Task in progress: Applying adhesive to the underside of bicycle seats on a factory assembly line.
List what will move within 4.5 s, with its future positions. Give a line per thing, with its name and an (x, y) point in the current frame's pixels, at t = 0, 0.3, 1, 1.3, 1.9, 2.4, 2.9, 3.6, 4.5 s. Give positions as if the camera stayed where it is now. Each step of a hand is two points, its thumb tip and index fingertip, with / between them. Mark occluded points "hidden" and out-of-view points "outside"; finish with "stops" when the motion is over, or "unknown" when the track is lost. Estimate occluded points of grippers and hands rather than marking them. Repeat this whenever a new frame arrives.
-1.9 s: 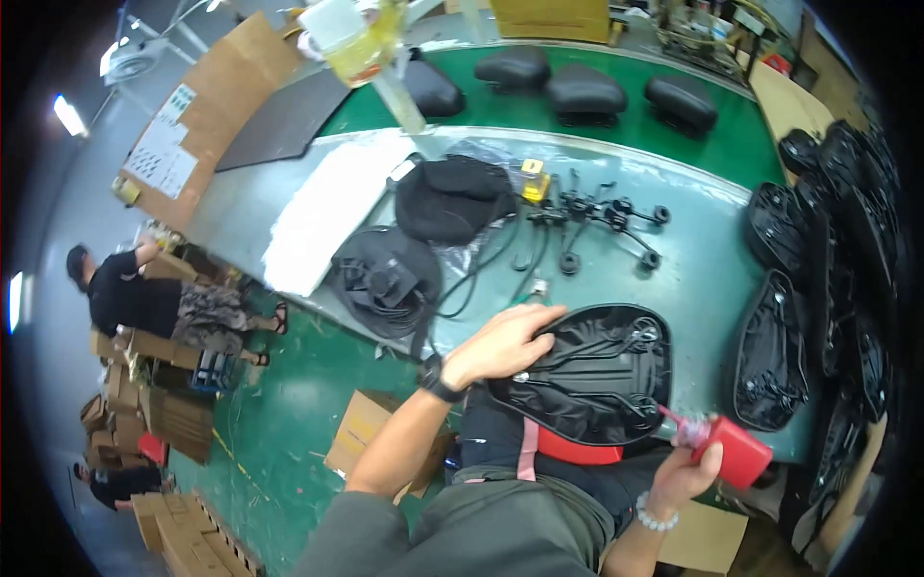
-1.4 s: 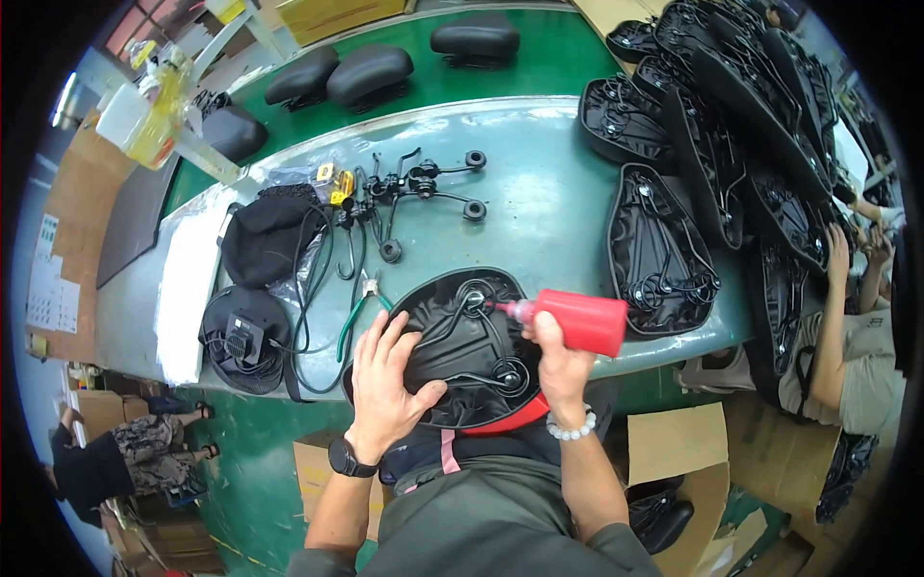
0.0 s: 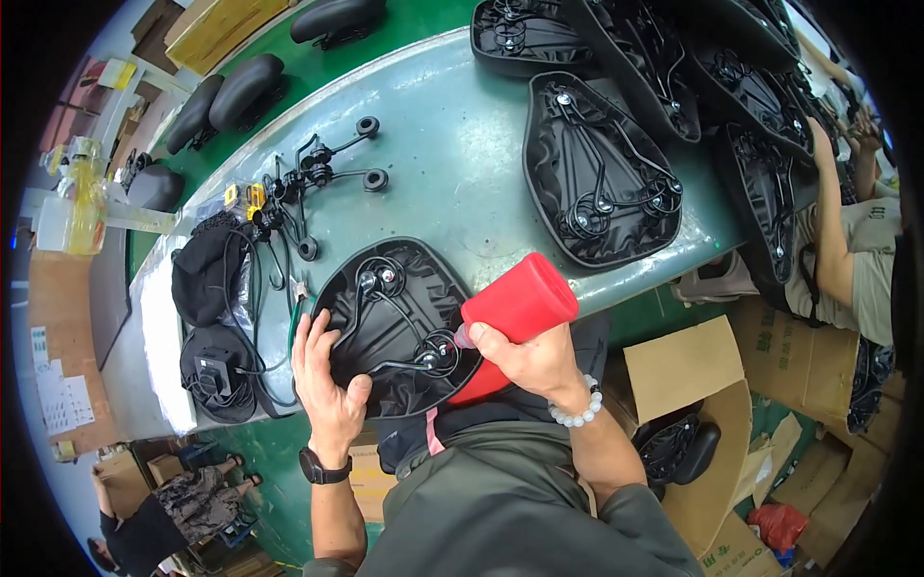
red squeeze bottle of adhesive: (520, 301) (523, 301) (612, 255) (584, 320) (606, 339) (570, 339) (525, 330) (593, 325) (522, 245)
black bicycle seat: (396, 327) (397, 328) (397, 294) (373, 88) outside stops
black bicycle seat: (599, 173) (599, 173) (599, 173) (599, 173) (595, 169) (451, 253) (450, 257) (423, 287) (443, 295)
left hand: (373, 375)/(335, 332) (376, 374)/(338, 330) (350, 402)/(335, 357) (308, 123)/(326, 123) (535, 159)/(520, 155) (488, 377)/(484, 366) (464, 364)/(393, 302) (423, 388)/(371, 316) (423, 365)/(370, 308)
right hand: (476, 331)/(481, 318) (479, 329)/(481, 318) (610, 258)/(570, 248) (589, 331)/(539, 325) (617, 367)/(548, 351) (512, 356)/(515, 309) (477, 339)/(483, 312) (549, 340)/(542, 299) (481, 252)/(476, 238)

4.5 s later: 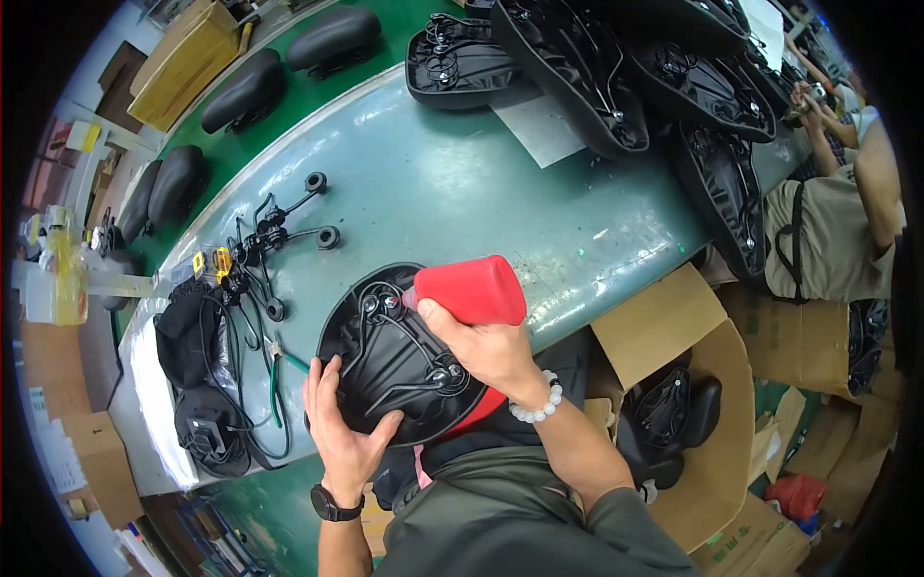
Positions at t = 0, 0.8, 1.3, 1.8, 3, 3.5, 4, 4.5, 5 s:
red squeeze bottle of adhesive: (471, 291) (532, 315) (564, 290) (563, 273) (536, 265) (557, 278) (501, 272) (614, 253) (695, 282)
black bicycle seat: (396, 355) (399, 356) (401, 356) (282, 156) (258, 26) stops
right hand: (430, 305)/(426, 290) (492, 346)/(492, 336) (554, 296)/(538, 296) (573, 282)/(538, 279) (528, 277)/(509, 268) (568, 285)/(530, 281) (518, 270)/(475, 276) (632, 271)/(584, 255) (707, 290)/(667, 273)

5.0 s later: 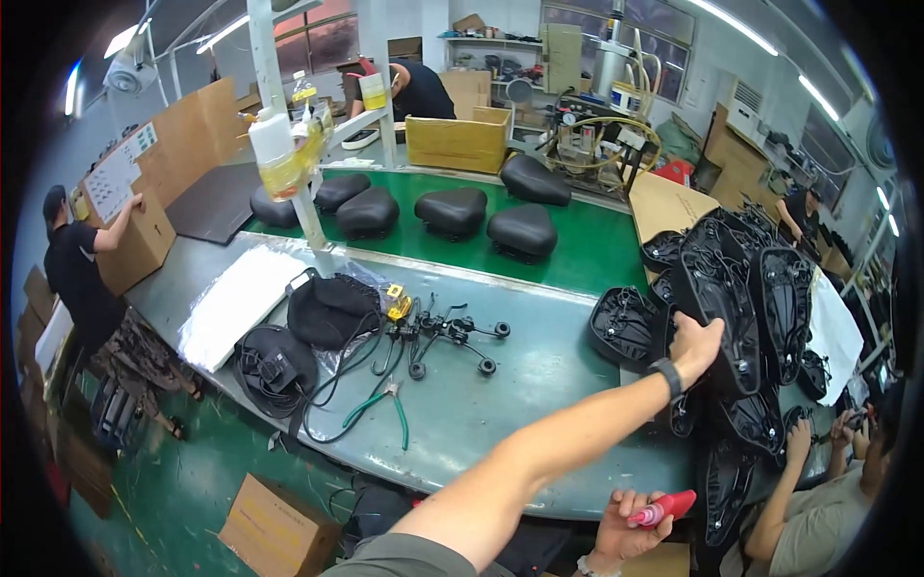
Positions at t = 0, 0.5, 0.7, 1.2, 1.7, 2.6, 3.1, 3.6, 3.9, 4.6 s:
red squeeze bottle of adhesive: (668, 508) (610, 493) (563, 503) (521, 500) (516, 496) (548, 460) (561, 481) (560, 494) (552, 500) (614, 484)
black bicycle seat: (718, 310) (506, 448) (509, 445) (513, 452) (514, 453) (464, 461) (461, 465) (455, 462) (450, 464) (476, 432)
left hand: (715, 322)/(677, 317) (488, 416)/(495, 406) (477, 429)/(482, 414) (465, 449)/(471, 428) (464, 448)/(470, 427) (451, 453)/(441, 432) (449, 452)/(438, 434) (447, 450)/(441, 433) (446, 451)/(439, 435) (403, 461)/(410, 439)
right hand: (672, 515)/(656, 497) (598, 505)/(584, 477) (524, 501)/(541, 482) (483, 496)/(497, 480) (480, 490)/(487, 478) (523, 450)/(526, 440) (531, 475)/(534, 468) (529, 493)/(531, 486) (524, 494)/(531, 488) (613, 487)/(596, 476)

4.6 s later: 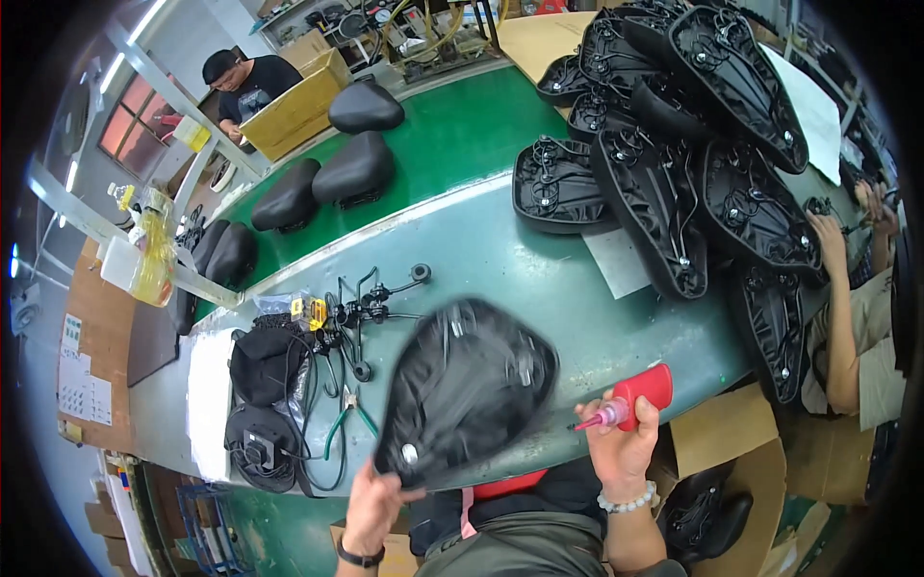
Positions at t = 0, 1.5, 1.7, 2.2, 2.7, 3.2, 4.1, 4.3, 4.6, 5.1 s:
red squeeze bottle of adhesive: (640, 395) (650, 470) (578, 462) (545, 469) (546, 468) (638, 454) (547, 401) (573, 417) (584, 432) (597, 426)
black bicycle seat: (465, 389) (396, 150) stops
black bicycle seat: (739, 87) (505, 377) (506, 398) (501, 402) (501, 402) (464, 425) (462, 427) (465, 428) stops
left hand: (393, 477)/(392, 447) (431, 357)/(422, 342) (451, 385)/(442, 362) (461, 432)/(451, 404) (462, 437)/(450, 404) (405, 433)/(406, 404) (437, 442)/(421, 416) (436, 444)/(422, 417) (431, 443)/(420, 416) (363, 440)/(356, 419)
right hand: (639, 400)/(612, 394) (604, 493)/(600, 460) (530, 471)/(536, 450) (503, 478)/(507, 456) (504, 476)/(506, 458) (604, 469)/(598, 430) (510, 406)/(511, 390) (536, 423)/(532, 413) (544, 446)/(547, 438) (561, 440)/(559, 431)

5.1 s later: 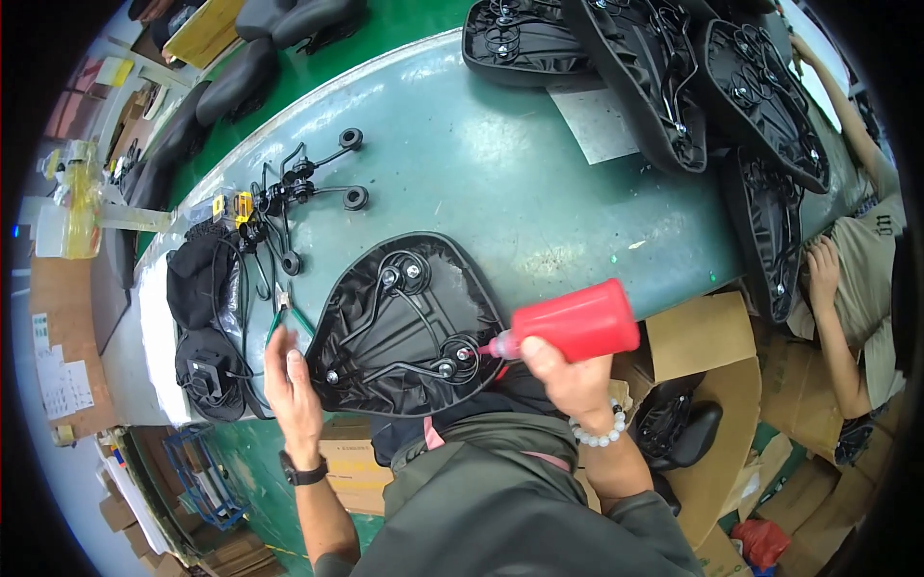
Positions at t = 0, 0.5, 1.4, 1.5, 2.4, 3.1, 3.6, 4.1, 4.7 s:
red squeeze bottle of adhesive: (572, 325) (629, 279) (611, 280) (617, 284) (518, 376) (622, 362) (548, 283) (526, 290) (579, 326)
black bicycle seat: (407, 325) (377, 148) outside stops
black bicycle seat: (644, 79) (644, 79) (590, 76) (549, 106) (473, 282) (441, 306) (433, 315) stops
left hand: (298, 353)/(289, 328) (311, 267)/(306, 241) (542, 67)/(501, 47) (485, 111)/(456, 81) (408, 301)/(407, 267) (379, 322)/(385, 277) (393, 342)/(373, 306) stops
right hand: (526, 342)/(523, 329) (637, 281)/(602, 274) (611, 296)/(574, 285) (617, 299)/(581, 288) (464, 383)/(468, 357) (572, 387)/(569, 334) (503, 281)/(501, 266) (481, 292)/(484, 268) (535, 341)/(534, 329)

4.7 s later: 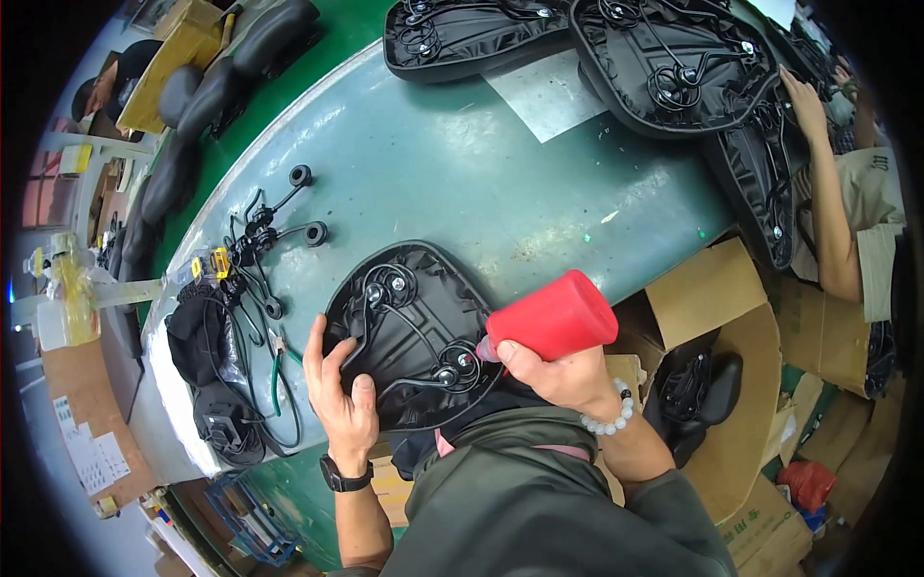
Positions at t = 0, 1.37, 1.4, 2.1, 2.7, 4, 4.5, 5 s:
red squeeze bottle of adhesive: (550, 320) (600, 239) (599, 239) (616, 338) (502, 399) (480, 314) (512, 334) (526, 346)
black bicycle seat: (409, 338) outside outside outside hidden hidden hidden hidden
black bicycle seat: (671, 61) (671, 61) (671, 61) (448, 308) (432, 319) (372, 358) (375, 362) (385, 358)
left hand: (369, 373)/(351, 342) (473, 55)/(455, 59) (539, 69)/(503, 67) (417, 193)/(418, 186) (400, 350)/(369, 307) (363, 381)/(341, 352) stops
right hand: (505, 345)/(503, 332) (601, 252)/(567, 245) (597, 255)/(564, 246) (574, 393)/(545, 342) (460, 415)/(454, 384) (427, 321)/(429, 303) (455, 349)/(453, 331) (481, 374)/(482, 361)

